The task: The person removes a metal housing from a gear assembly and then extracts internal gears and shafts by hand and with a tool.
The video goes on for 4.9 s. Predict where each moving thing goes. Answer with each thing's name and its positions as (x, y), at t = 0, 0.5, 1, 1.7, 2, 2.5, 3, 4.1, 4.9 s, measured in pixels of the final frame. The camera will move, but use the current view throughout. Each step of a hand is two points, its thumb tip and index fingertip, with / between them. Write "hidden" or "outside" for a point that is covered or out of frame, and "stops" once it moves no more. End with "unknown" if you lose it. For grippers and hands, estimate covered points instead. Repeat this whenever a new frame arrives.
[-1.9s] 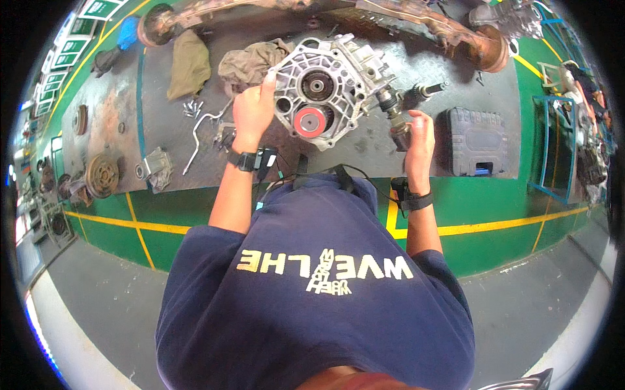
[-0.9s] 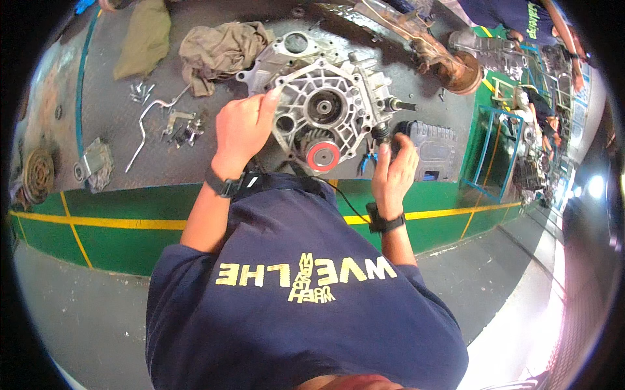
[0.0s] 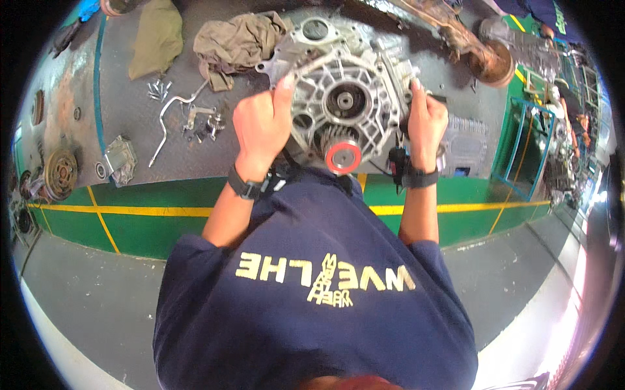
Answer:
silver gearbox housing with red bearing: (342, 96) (343, 94) (344, 94) (345, 92) (345, 84) (343, 90) (347, 69) (347, 80) (352, 98)
left hand: (289, 80)/(278, 107) (290, 86)/(279, 110) (290, 84)/(277, 110) (285, 69)/(273, 102) (288, 60)/(280, 92) (286, 66)/(278, 93) (290, 48)/(283, 74) (303, 64)/(284, 84) (249, 169)/(244, 167)
right hand: (416, 81)/(414, 108) (435, 113)/(435, 126) (438, 121)/(439, 124) (400, 99)/(414, 112) (404, 98)/(413, 112) (420, 146)/(429, 129) (426, 144)/(421, 140) (425, 159)/(420, 160) (419, 192)/(418, 196)

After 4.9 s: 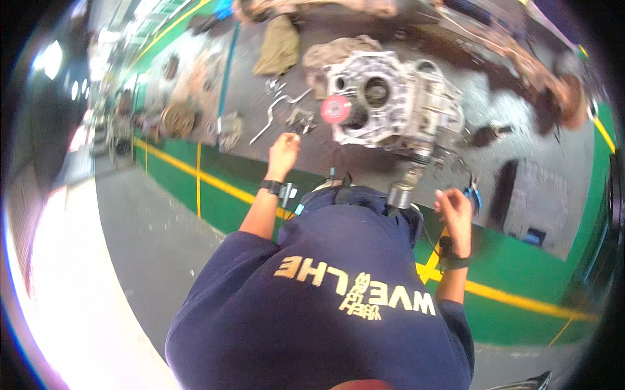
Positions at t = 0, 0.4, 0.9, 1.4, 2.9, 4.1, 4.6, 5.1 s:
chrome speed handle wrench: (275, 101) (275, 101) (281, 107) (359, 93) (488, 176) (495, 166) (496, 176) (538, 184)
left hand: (296, 139)/(295, 140) (259, 145)/(256, 143) (256, 125)/(253, 126) (237, 149)/(235, 157) (535, 174)/(515, 176) (530, 209)/(511, 202) (520, 230)/(503, 221) (558, 234)/(542, 220)
right hand: (438, 193)/(440, 202) (402, 195)/(407, 191) (314, 224)/(321, 230) (270, 198)/(292, 163) (580, 200)/(569, 221) (576, 234)/(568, 211) (566, 248)/(552, 259) (559, 273)/(553, 278)

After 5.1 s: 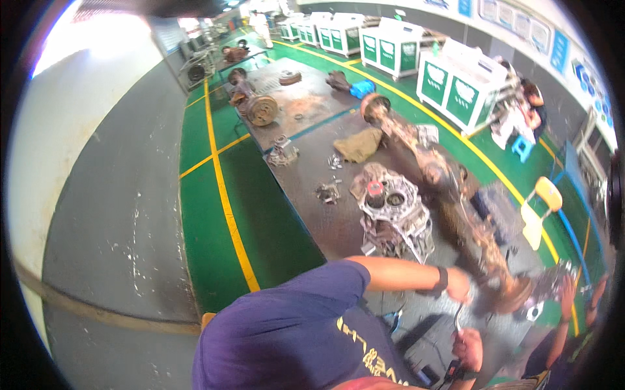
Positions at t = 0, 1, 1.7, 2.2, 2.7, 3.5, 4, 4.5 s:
chrome speed handle wrench: (459, 302) (445, 272) (441, 300) (424, 272) (419, 268) (434, 304) (448, 318) (456, 307)
left hand: (466, 303)/(455, 296) (404, 245)/(405, 249) (392, 260)/(387, 266) (417, 245)/(419, 253) (412, 236)/(414, 245) (356, 341)/(356, 342) (365, 355)/(364, 356) (369, 352)/(369, 353)
right hand: (462, 332)/(456, 339) (469, 309)/(472, 304) (467, 336)/(473, 349) (449, 314)/(447, 330) (451, 307)/(447, 321) (465, 331)/(466, 319) (481, 334)/(467, 336) (478, 328)/(472, 329)

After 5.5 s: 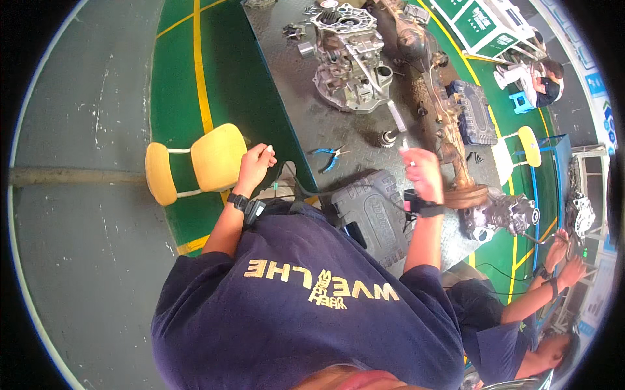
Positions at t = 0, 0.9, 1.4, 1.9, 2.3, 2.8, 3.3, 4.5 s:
chrome speed handle wrench: (390, 102) (375, 116) (399, 121) (369, 61) (379, 63) (396, 72) stops
left hand: (270, 150)/(272, 159) (305, 137)/(308, 143) (343, 35)/(346, 45) (334, 29)/(340, 33) (332, 34)/(340, 34) (339, 38)/(346, 38) stops
right hand: (395, 155)/(394, 160) (385, 173)/(378, 183) (387, 186)/(379, 193) (376, 99)/(368, 107) (399, 103)/(392, 112) (422, 116)/(414, 123) (428, 122)/(421, 129) (436, 118)/(427, 124)

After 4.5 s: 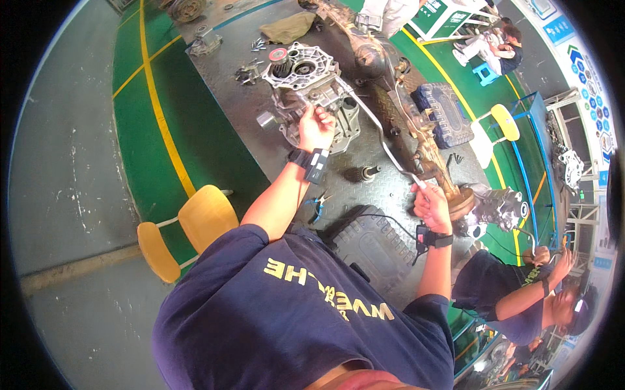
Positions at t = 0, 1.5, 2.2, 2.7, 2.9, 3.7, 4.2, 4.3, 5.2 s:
chrome speed handle wrench: (381, 138) (388, 135) (406, 134) (405, 133) (417, 138) (429, 129) (423, 132) (409, 155) (414, 133)
left hand: (307, 104)/(315, 107) (422, 170)/(405, 164) (345, 156)/(357, 165) (418, 161)/(413, 169) (443, 148)/(434, 146) (444, 143)/(447, 143) (435, 148)/(437, 141) (415, 179)/(415, 169) (418, 152)/(416, 149)
right hand: (423, 183)/(414, 191) (430, 188)/(420, 192) (439, 174)/(430, 183) (436, 182)/(429, 189) (437, 185)/(430, 193) (440, 184)/(442, 187) (445, 186)/(451, 185) (446, 188)/(452, 188) (438, 183)/(445, 183)

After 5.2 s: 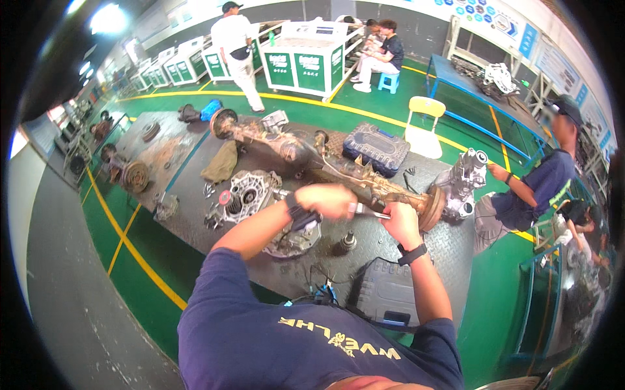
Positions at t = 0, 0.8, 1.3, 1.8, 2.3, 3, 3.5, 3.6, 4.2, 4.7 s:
chrome speed handle wrench: (337, 205) (355, 170) (358, 176) (359, 178) (343, 193) (326, 203) (331, 215) (325, 235) (337, 257) (327, 246)
left hand: (347, 215)/(346, 214) (363, 184)/(362, 182) (363, 190)/(361, 186) (368, 189)/(365, 186) (357, 196)/(354, 194) (344, 210)/(340, 208) (344, 223)/(346, 221) (338, 242)/(339, 241) (355, 257)/(356, 254) (342, 253)/(344, 250)
right hand: (380, 221)/(385, 216) (379, 210)/(384, 211) (378, 212)/(381, 214) (381, 212)/(382, 213) (367, 222)/(371, 221) (374, 216)/(382, 216) (364, 220)/(374, 219) (364, 220)/(373, 219) (358, 280)/(370, 286) (343, 275)/(355, 282)

